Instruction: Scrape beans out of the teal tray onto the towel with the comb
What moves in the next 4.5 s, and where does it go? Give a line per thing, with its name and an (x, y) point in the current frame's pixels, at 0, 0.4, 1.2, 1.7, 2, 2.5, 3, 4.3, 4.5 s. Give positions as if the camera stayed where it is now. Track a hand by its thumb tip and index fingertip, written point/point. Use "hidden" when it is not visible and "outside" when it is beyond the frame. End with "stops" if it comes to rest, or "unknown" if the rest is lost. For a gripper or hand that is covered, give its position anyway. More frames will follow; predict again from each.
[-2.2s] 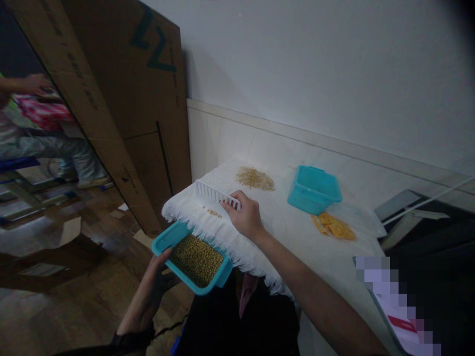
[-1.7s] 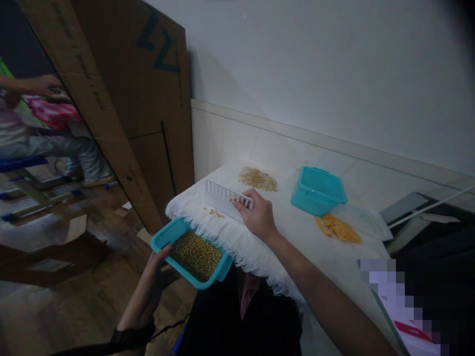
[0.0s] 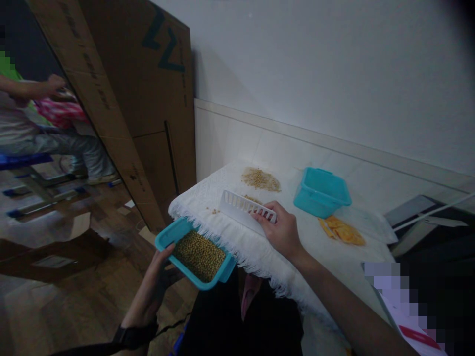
teal plastic tray of beans: (196, 255) (196, 253) (195, 255) (218, 269) (226, 273) (230, 275) (228, 273) stops
white slotted comb scraper: (247, 212) (237, 211) (262, 197) (289, 202) (282, 206) (294, 210) (302, 224) (280, 219) (278, 220)
left hand: (175, 244)/(176, 239) (175, 241)/(176, 238) (175, 242)/(177, 239) (200, 250)/(200, 246) (208, 254)/(204, 249) (212, 257)/(208, 251) (211, 257)/(208, 248) stops
right hand: (253, 212)/(260, 215) (243, 212)/(250, 214) (268, 197)/(278, 200) (293, 202)/(303, 208) (290, 206)/(299, 209) (299, 208)/(310, 210) (310, 223)/(320, 227) (286, 218)/(296, 224) (284, 221)/(293, 225)

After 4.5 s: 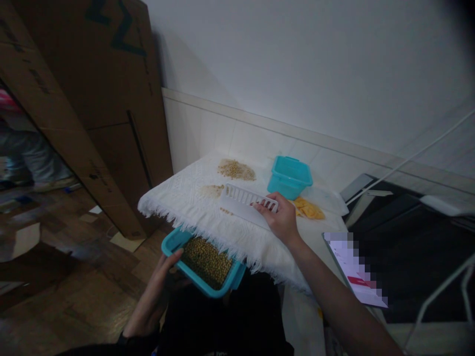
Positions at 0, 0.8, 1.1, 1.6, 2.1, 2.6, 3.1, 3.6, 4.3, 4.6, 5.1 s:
white slotted comb scraper: (249, 204) (243, 210) (241, 214) (235, 229) (264, 205) (260, 206) (261, 210) (255, 214) (244, 219) (239, 225) (254, 207)
right hand: (254, 204)/(263, 207) (249, 209)/(257, 212) (247, 214)/(257, 217) (245, 229)/(253, 230) (269, 202)/(279, 208) (264, 203)/(275, 209) (265, 208)/(275, 214) (259, 215)/(268, 219) (249, 219)/(259, 223) (247, 226)/(255, 228) (259, 205)/(268, 211)

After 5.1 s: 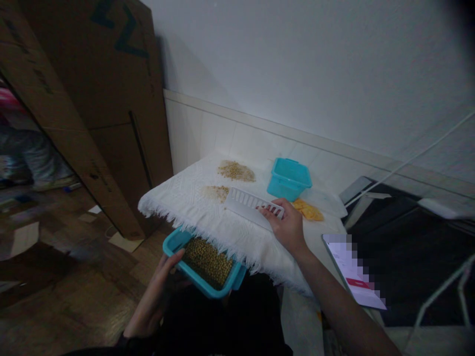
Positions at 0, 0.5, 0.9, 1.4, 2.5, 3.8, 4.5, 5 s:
white slotted comb scraper: (254, 208) (245, 208) (242, 210) (239, 212) (243, 192) (243, 190) stops
right hand: (259, 206)/(267, 212) (251, 208)/(257, 211) (250, 209)/(256, 213) (246, 211)/(254, 216) (248, 189)/(260, 189) stops

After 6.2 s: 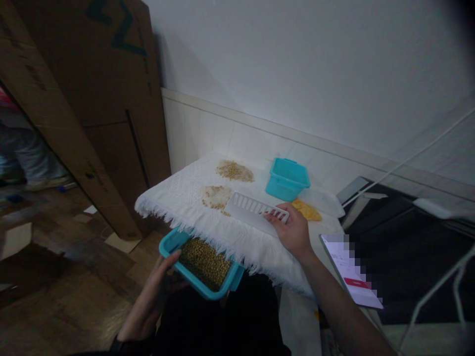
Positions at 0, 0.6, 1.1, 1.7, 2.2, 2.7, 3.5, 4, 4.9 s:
white slotted comb scraper: (258, 213) (246, 214) (240, 228) (254, 209) (250, 213) (253, 216) (250, 220) (248, 211) (239, 209)
right hand: (264, 212)/(271, 216) (253, 211)/(262, 215) (248, 226)/(259, 226) (258, 206)/(269, 211) (257, 212)/(266, 215) (258, 213)/(267, 217) (255, 218)/(265, 221) (254, 210)/(264, 214) (245, 208)/(253, 211)

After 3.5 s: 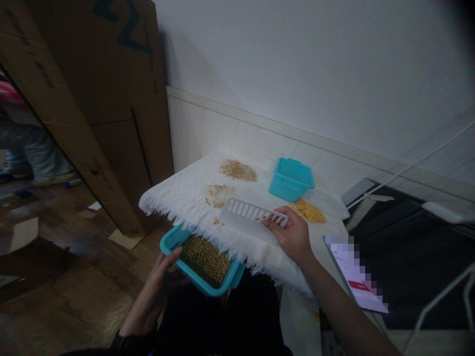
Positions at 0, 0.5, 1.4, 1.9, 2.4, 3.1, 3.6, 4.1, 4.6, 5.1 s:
white slotted comb scraper: (254, 220) (253, 211) (243, 208) (238, 210) (245, 212) (249, 206) (245, 208) (246, 211) stops
right hand: (259, 217)/(269, 221) (258, 209)/(269, 213) (249, 207)/(257, 210) (244, 209)/(252, 214) (252, 212)/(260, 215) (257, 206)/(263, 210) (253, 209)/(261, 212) (253, 212)/(262, 216) (253, 214)/(261, 217) (251, 215)/(259, 219)

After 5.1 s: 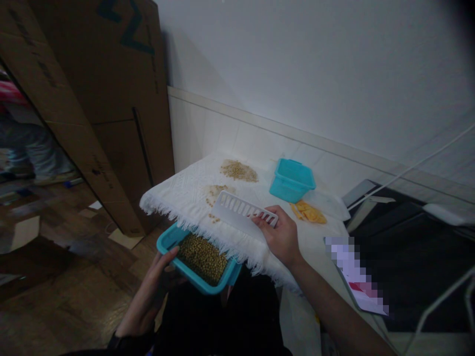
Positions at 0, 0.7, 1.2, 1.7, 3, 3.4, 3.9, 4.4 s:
teal plastic tray of beans: (199, 258) (198, 258) (196, 256) (196, 257) (195, 256) (194, 256) (188, 253) (177, 244)
white slotted comb scraper: (245, 215) (241, 217) (235, 214) (239, 216) (226, 204) (221, 205) (217, 205) (210, 199)
left hand: (179, 245)/(179, 241) (178, 246)/(178, 241) (176, 246)/(177, 240) (175, 246)/(176, 241) (175, 245)/(175, 241) (173, 244)/(174, 240) (167, 242)/(168, 238) (156, 231)/(162, 228)
right hand: (251, 216)/(260, 219) (249, 219)/(256, 223) (244, 217)/(250, 221) (248, 216)/(254, 221) (232, 201)/(237, 206) (226, 201)/(233, 207) (222, 203)/(229, 208) (213, 202)/(221, 206)

